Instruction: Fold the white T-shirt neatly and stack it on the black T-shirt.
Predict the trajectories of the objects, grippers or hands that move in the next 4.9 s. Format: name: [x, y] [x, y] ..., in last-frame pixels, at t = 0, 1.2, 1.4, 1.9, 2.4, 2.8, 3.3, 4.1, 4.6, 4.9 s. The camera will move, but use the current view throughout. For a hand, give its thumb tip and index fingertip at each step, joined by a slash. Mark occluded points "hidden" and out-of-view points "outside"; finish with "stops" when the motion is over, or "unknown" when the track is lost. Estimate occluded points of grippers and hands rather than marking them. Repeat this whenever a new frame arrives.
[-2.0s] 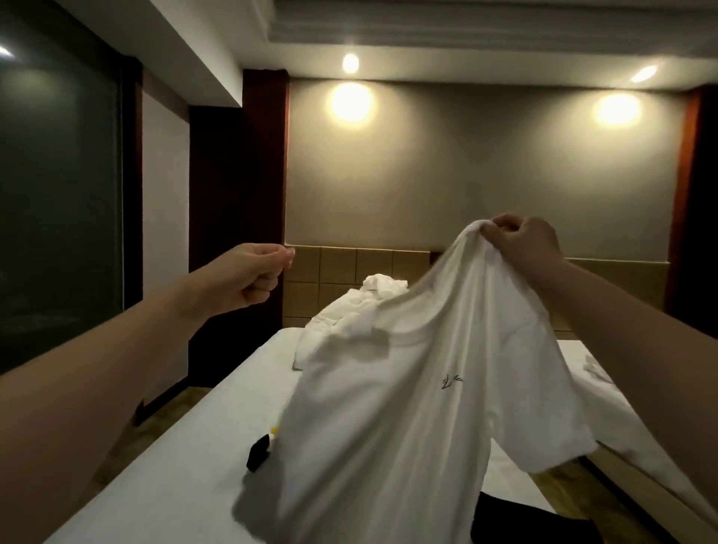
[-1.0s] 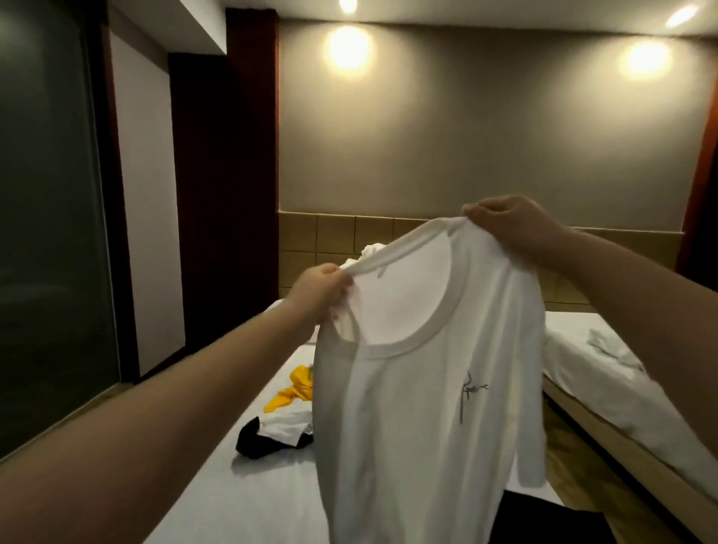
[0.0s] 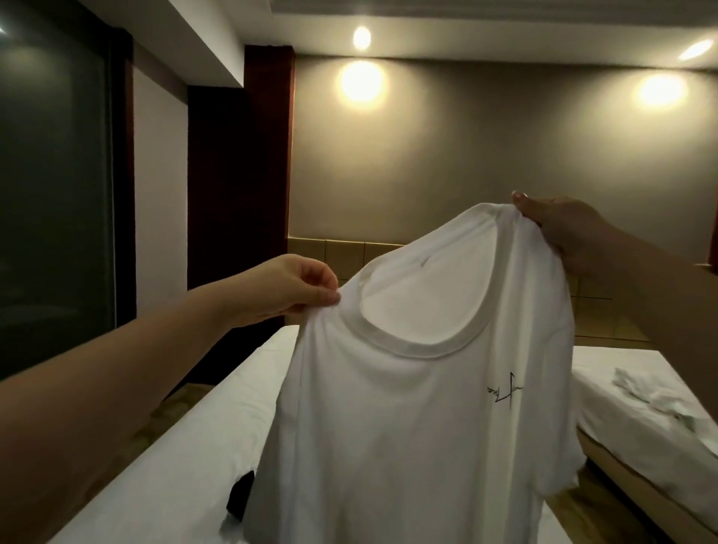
white T-shirt with small black logo: [415, 432] [415, 453] [433, 463] [420, 449] [429, 451] [419, 474] outside [349, 522] [325, 429] [325, 423]
left hand: [342, 297]/[341, 298] [312, 235]/[317, 246] [324, 234]/[327, 247] [351, 276]/[357, 272] [353, 249]/[350, 261] [367, 288]/[375, 308] [381, 436]/[389, 449] [343, 388]/[352, 399] [341, 259]/[344, 267] [335, 247]/[340, 228]
right hand: [512, 194]/[500, 208] [513, 254]/[513, 252] [519, 251]/[518, 256] [578, 204]/[578, 201] [538, 264]/[537, 266] [486, 304]/[481, 312] [394, 455]/[388, 458] outside/[319, 483] [334, 248]/[339, 260] [350, 212]/[346, 231]

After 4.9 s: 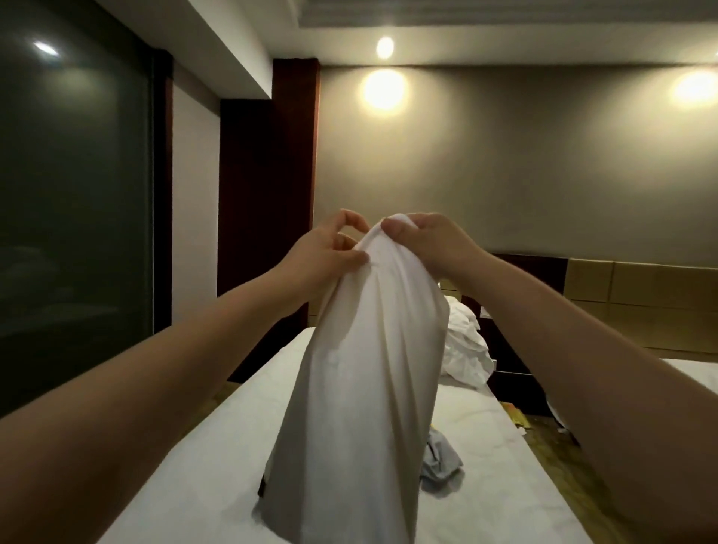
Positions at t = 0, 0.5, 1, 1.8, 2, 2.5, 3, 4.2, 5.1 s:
white T-shirt with small black logo: [359, 404] [399, 428] [425, 443] [371, 426] [386, 400] [415, 430] [417, 468] [434, 474] [444, 455]
left hand: [368, 249]/[372, 233] [375, 339]/[377, 350] [383, 375]/[383, 385] [339, 299]/[331, 321] [324, 263]/[316, 288] [320, 295]/[315, 312] [339, 419]/[360, 395] [311, 340]/[302, 362] [295, 286]/[292, 296]
right hand: [381, 218]/[377, 235] [415, 243]/[411, 249] [453, 257]/[451, 270] [468, 274]/[459, 284] [465, 272]/[459, 279] [461, 274]/[464, 276] [444, 271]/[439, 263] [502, 364]/[504, 357] [525, 277]/[518, 272]

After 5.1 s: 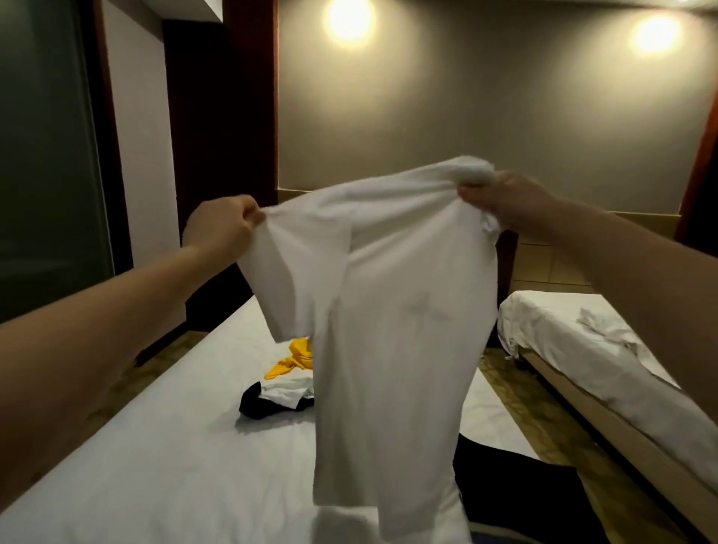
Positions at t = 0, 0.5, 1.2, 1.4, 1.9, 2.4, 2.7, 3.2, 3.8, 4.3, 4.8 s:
white T-shirt with small black logo: [393, 337] [381, 345] [349, 349] [361, 330] [379, 350] [381, 353] [385, 236] [378, 350] outside outside outside
left hand: [261, 202]/[259, 213] [267, 227]/[263, 219] [249, 222]/[242, 204] [252, 231]/[248, 216] [266, 250]/[268, 244] [312, 255]/[309, 256] [326, 173]/[326, 173] [276, 361]/[277, 355] outside outside outside
right hand: [461, 189]/[457, 186] [462, 166]/[457, 168] [439, 190]/[447, 177] [437, 186]/[444, 175] [439, 193]/[440, 188] [425, 224]/[429, 227] [440, 152]/[450, 154] [431, 324]/[438, 325] outside outside outside

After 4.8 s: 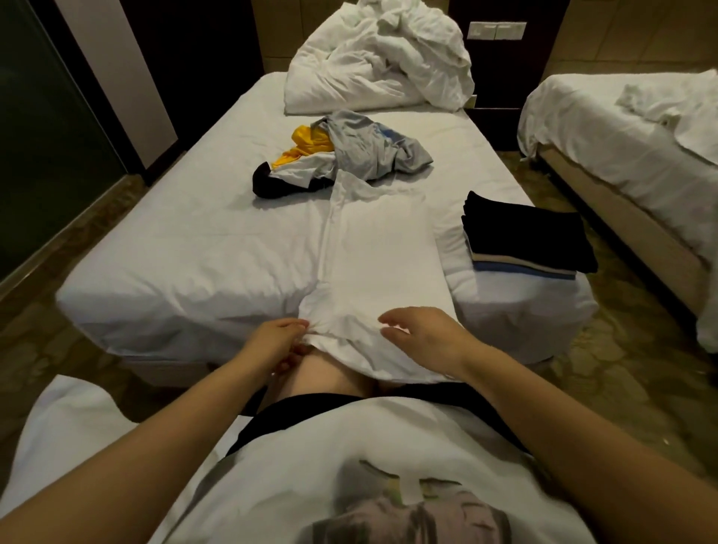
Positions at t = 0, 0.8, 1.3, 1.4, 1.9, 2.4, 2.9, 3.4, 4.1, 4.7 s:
white T-shirt with small black logo: [381, 275] [378, 278] [385, 274] [383, 274] [380, 261] [379, 264] [374, 257] [375, 252] [373, 258] [379, 270]
left hand: [304, 324]/[312, 323] [321, 321]/[289, 292] [320, 339]/[323, 285] [323, 339]/[320, 288] [321, 342]/[330, 302] [319, 339]/[339, 325] [322, 337]/[336, 324] [328, 340]/[338, 325] stops
right hand: [381, 324]/[377, 312] [336, 353]/[322, 331] [365, 336]/[352, 327] [362, 335]/[352, 317] [371, 295]/[358, 294] [377, 292]/[370, 302] [338, 276]/[352, 282] [338, 262]/[348, 273] [347, 280]/[351, 301] [373, 307]/[388, 288]

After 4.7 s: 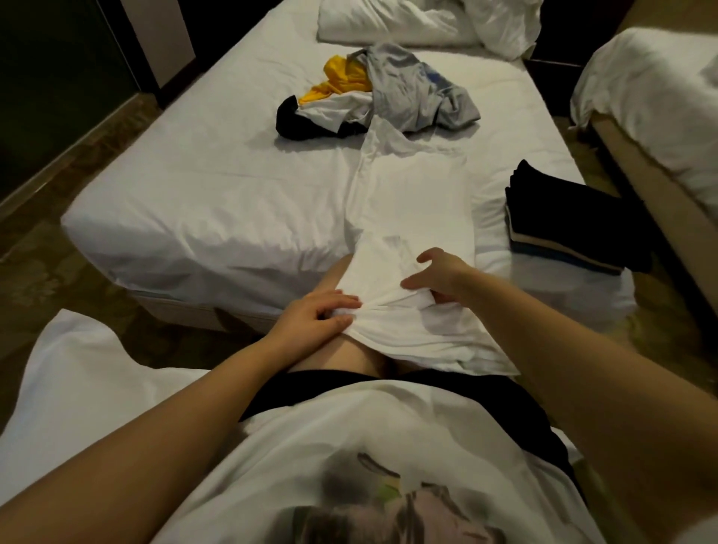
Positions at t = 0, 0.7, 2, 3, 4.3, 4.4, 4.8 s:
white T-shirt with small black logo: [413, 241] [418, 249] [426, 209] [405, 210] [410, 199] stops
left hand: [349, 316]/[362, 300] [354, 332]/[364, 309] [365, 253]/[369, 254] [377, 164]/[380, 157] [365, 223]/[350, 206] [359, 232]/[351, 206] [347, 257]/[351, 233]
right hand: [399, 281]/[417, 261] [432, 368]/[437, 325] [508, 243]/[510, 233] [454, 158]/[455, 164] [446, 260]/[467, 242] [451, 259]/[470, 237] [448, 271]/[448, 255]

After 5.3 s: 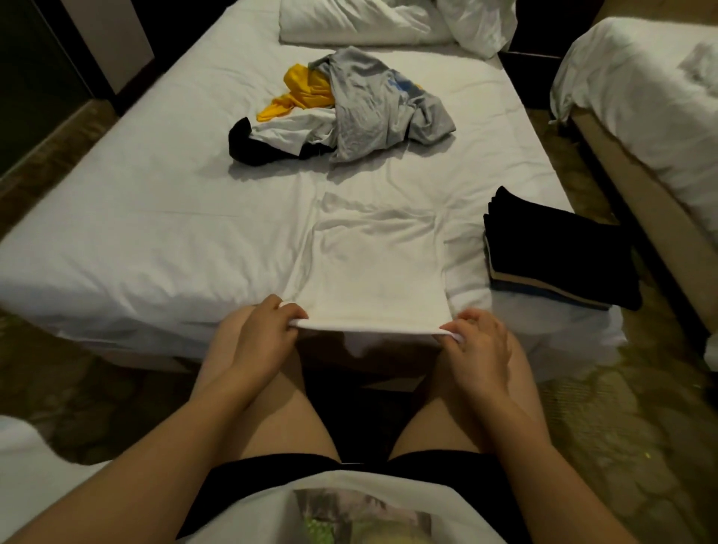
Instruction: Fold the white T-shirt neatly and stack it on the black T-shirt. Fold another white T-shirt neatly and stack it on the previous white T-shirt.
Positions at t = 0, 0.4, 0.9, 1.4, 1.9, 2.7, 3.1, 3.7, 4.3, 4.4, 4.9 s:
white T-shirt with small black logo: [374, 269] [374, 281] [374, 242] [372, 243] [373, 242] [404, 222] [595, 195] [588, 227] [570, 231] stops
left hand: [292, 329]/[303, 321] [315, 351]/[312, 339] [330, 206]/[328, 216] [339, 214]/[331, 218] [372, 250]/[366, 235] [354, 206]/[342, 187] [528, 196]/[504, 157] [540, 222]/[543, 173] [541, 219]/[538, 192] [526, 211]/[525, 182] [350, 146]/[342, 110]
right hand: [442, 330]/[440, 328] [442, 339]/[444, 344] [439, 215]/[442, 231] [432, 217]/[436, 233] [379, 243]/[386, 223] [447, 217]/[459, 199] [644, 193]/[662, 170] [602, 232]/[622, 214] [567, 225]/[576, 210] [575, 205]/[577, 193] [433, 133]/[432, 125]

